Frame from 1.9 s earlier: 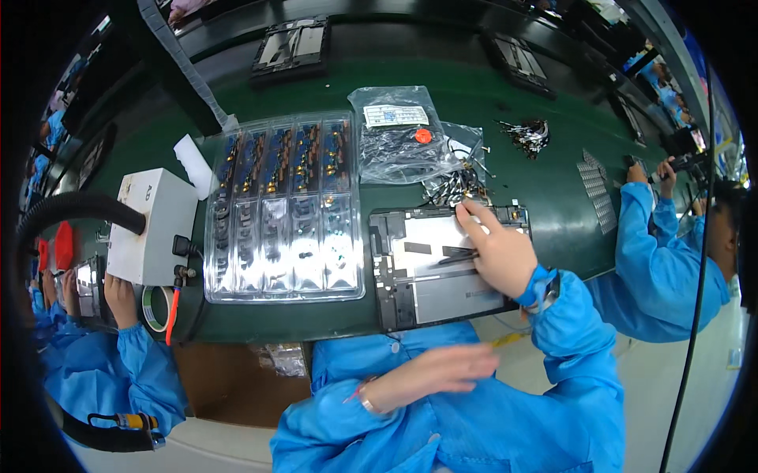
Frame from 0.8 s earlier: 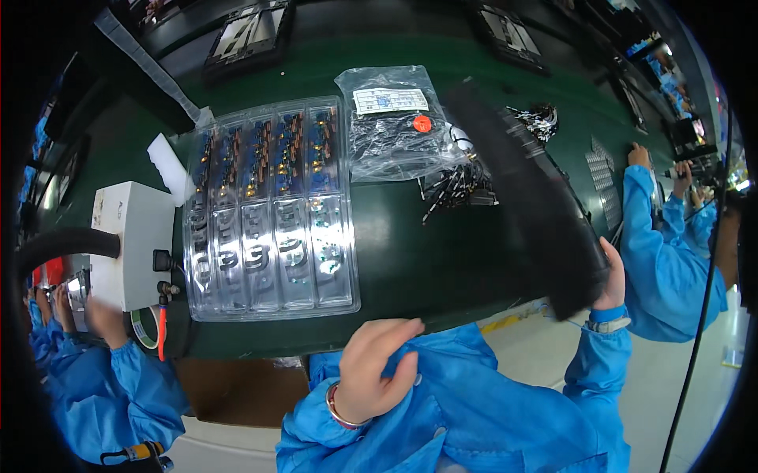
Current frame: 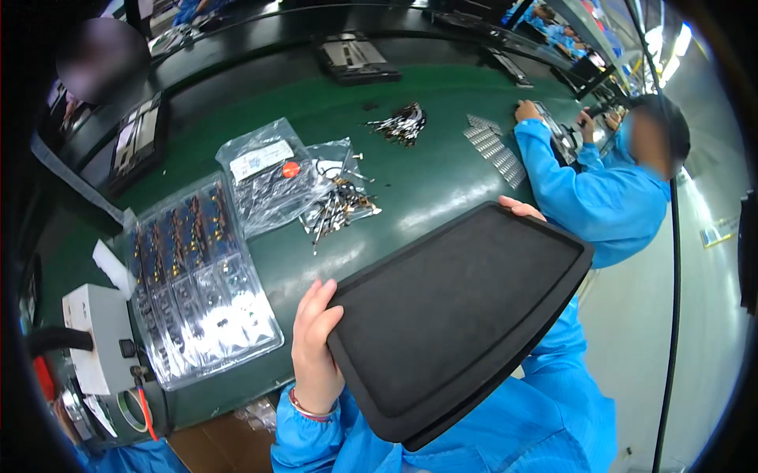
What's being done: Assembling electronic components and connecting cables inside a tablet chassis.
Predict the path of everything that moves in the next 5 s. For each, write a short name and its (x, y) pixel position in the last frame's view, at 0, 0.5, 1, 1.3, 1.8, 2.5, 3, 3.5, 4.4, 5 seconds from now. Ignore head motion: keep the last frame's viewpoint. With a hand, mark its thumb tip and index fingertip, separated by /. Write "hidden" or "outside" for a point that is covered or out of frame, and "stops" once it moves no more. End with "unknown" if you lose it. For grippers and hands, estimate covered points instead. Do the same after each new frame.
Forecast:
open tablet chassis on black foam tray: (456, 319) (264, 164) (214, 106) (196, 121) stops
black tweezers: hidden hidden hidden hidden (440, 113) (401, 188) (403, 220) (414, 173) (407, 186) (410, 185)
clear bag with pile of flex cables on it: (338, 195) (338, 195) (338, 195) (338, 195) (338, 195) (338, 190) (339, 193) (338, 200) (353, 237) (355, 249)
left hand: (353, 327)/(335, 309) (293, 366)/(225, 337) (298, 376)/(291, 364) (290, 376)/(288, 358) (373, 292)/(375, 260) (380, 249)/(362, 215) (367, 253)/(359, 221) (369, 260)/(364, 243) (372, 285)/(369, 284) (282, 244)/(272, 222)
right hand: (530, 231)/(508, 210) (414, 122)/(399, 125) (277, 75)/(289, 82) (287, 70)/(288, 78) (409, 123)/(411, 122) (393, 192)/(388, 182) (383, 215)/(377, 203) (400, 178)/(394, 166) (401, 190)/(398, 181) (403, 188)/(398, 181)

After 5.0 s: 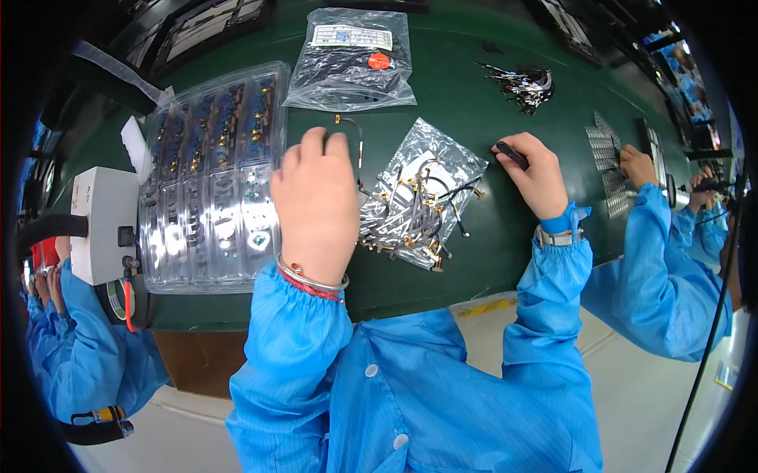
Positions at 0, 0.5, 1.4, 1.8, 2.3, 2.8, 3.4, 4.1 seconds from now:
black tweezers: (512, 155) (511, 158) (527, 159) (516, 166) (420, 123) (385, 133) (418, 137) (386, 134)
thin black flex cable: (359, 140) (355, 142) (347, 146) (344, 144) (335, 159) stops
left hand: (333, 164)/(330, 132) (344, 186)/(343, 158) (364, 205)/(347, 158) (354, 200)/(350, 158) (367, 190)/(355, 152) (383, 195)/(364, 152) stops
right hand: (502, 155)/(500, 144) (508, 157)/(500, 146) (504, 165)/(505, 153) (499, 164)/(501, 154) (404, 134)/(404, 123) (373, 138)/(373, 127) (387, 139)/(381, 126) (377, 138)/(378, 127)

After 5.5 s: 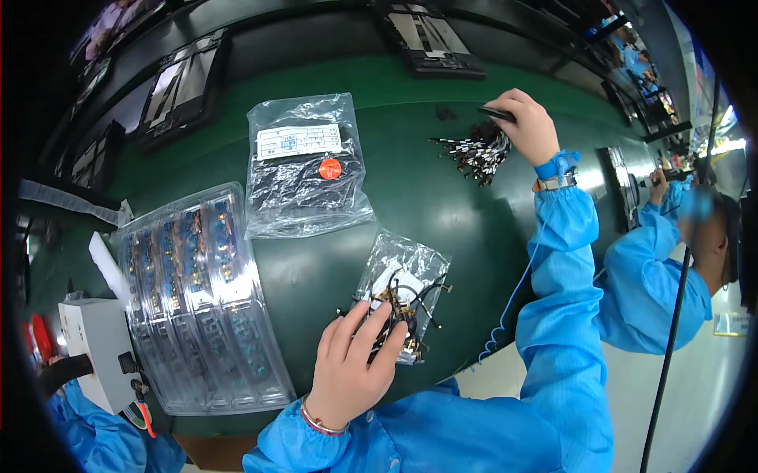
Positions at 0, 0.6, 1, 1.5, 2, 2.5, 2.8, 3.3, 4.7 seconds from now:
black tweezers: (497, 114) (459, 119) (474, 214) (413, 266) (443, 264) (488, 294) (451, 330) (478, 240) (447, 313)
left hand: (378, 350)/(399, 325) (376, 343)/(394, 319) (373, 335)/(386, 311) (379, 302)/(375, 277) (394, 311)/(401, 281) (378, 308)/(374, 265) (356, 316)/(366, 271) (413, 339)/(411, 308) (431, 336)/(428, 315)
right hand: (495, 118)/(489, 108) (473, 120)/(467, 110) (484, 210)/(478, 199) (426, 256)/(407, 242) (447, 255)/(438, 251) (464, 275)/(460, 273) (450, 301)/(438, 301) (468, 240)/(465, 229) (444, 294)/(440, 290)

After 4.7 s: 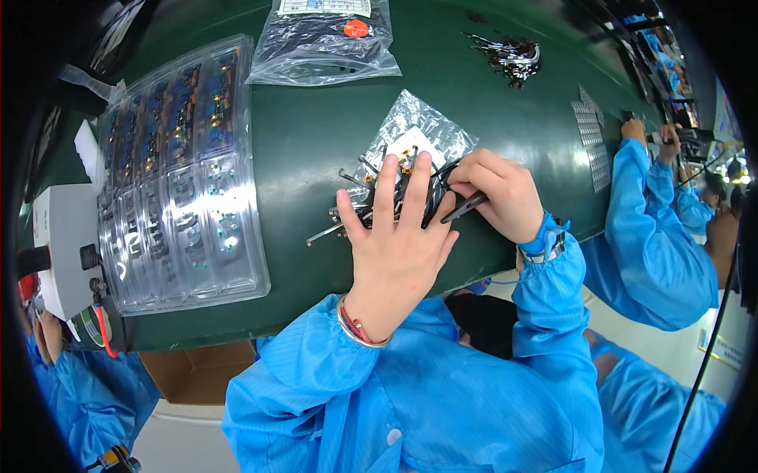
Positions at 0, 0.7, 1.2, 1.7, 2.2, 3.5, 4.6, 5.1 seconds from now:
black tweezers: (464, 207) (500, 160) (462, 206) (575, 93) (542, 46) (445, 186) (446, 221) (468, 186)
thin black flex cable: hidden hidden (440, 177) (552, 100) (528, 52) hidden hidden hidden
left hand: (443, 232)/(444, 202) (440, 231)/(442, 208) (418, 240)/(428, 223) (391, 244)/(413, 207) (390, 250)/(417, 219) (427, 222)/(424, 190) (428, 233)/(433, 188) (427, 232)/(430, 192)
right hand: (461, 185)/(459, 178) (490, 157)/(489, 144) (457, 194)/(452, 182) (554, 95)/(552, 81) (537, 51)/(536, 41) (440, 174)/(438, 162) (455, 201)/(441, 178) (453, 180)/(442, 164)

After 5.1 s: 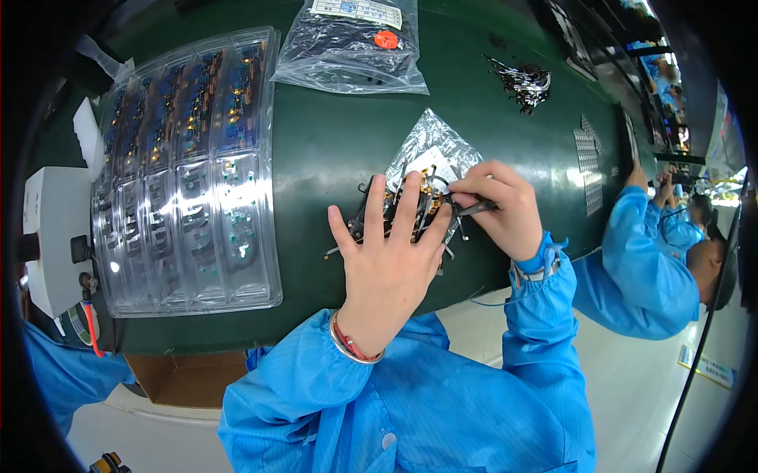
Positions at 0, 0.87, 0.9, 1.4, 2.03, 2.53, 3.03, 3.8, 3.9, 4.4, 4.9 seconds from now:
open tablet chassis on black foam tray: outside outside outside outside outside outside outside outside outside (340, 326) (373, 321)
black tweezers: (476, 208) (490, 200) (491, 199) (610, 171) (549, 71) (558, 82) (520, 211) (579, 202) (585, 200) (484, 250) hidden
clear bag with pile of flex cables on it: (429, 180) (429, 180) (429, 180) (428, 185) (458, 124) (465, 95) stops
plastic parts bag with label and red sticker: (352, 41) (352, 41) (352, 41) (352, 41) (352, 41) (352, 23) (351, 46) stops
thin black flex cable: (443, 193) (470, 188) (470, 188) (569, 169) (534, 76) hidden hidden hidden hidden hidden hidden
left hand: (432, 249)/(440, 211) (396, 253)/(379, 189) (399, 256)/(391, 190) (422, 260)/(449, 189) (484, 189)/(492, 139) (419, 81)/(383, 39) outside outside outside (248, 445)/(220, 381) (293, 425)/(262, 362)
right hand: (461, 201)/(453, 184) (495, 184)/(494, 172) (496, 183)/(495, 171) (587, 152)/(590, 145) (546, 73)/(546, 62) (549, 77)/(547, 58) (496, 183)/(489, 170) (523, 164)/(518, 141) (566, 168)/(559, 135) (485, 232)/(477, 210) (509, 227)/(511, 192)

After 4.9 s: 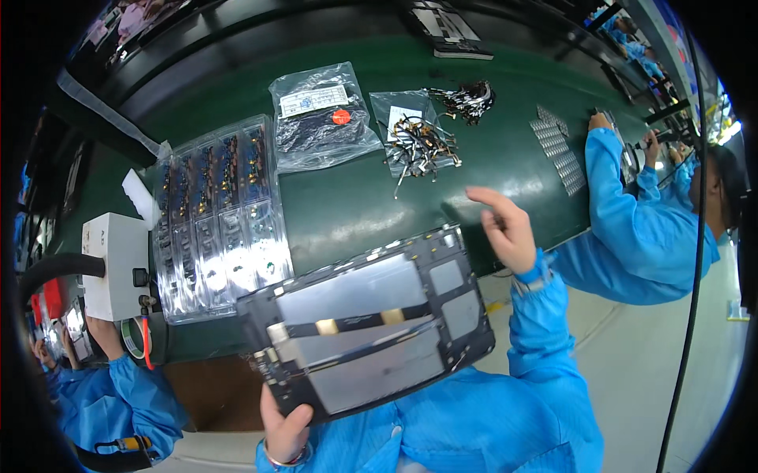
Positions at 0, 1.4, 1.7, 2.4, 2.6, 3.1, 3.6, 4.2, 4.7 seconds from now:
open tablet chassis on black foam tray: (367, 322) (375, 276) stops
black tweezers: hidden (373, 140) (378, 140) (386, 145) (440, 177) (399, 360) (284, 394) (170, 422) (435, 325)
left hand: (303, 410)/(282, 365) (363, 196)/(333, 166) (366, 198)/(334, 167) (363, 200)/(333, 169) (360, 228)/(333, 186) (264, 305)/(307, 238) (191, 378)/(188, 324) (166, 451)/(152, 432) (206, 366)/(214, 342)
right hand: (477, 224)/(467, 194) (350, 154)/(343, 141) (358, 150)/(353, 136) (365, 155)/(360, 141) (405, 192)/(395, 173) (370, 365)/(347, 349) (271, 399)/(245, 392) (168, 439)/(168, 438) (375, 332)/(362, 314)

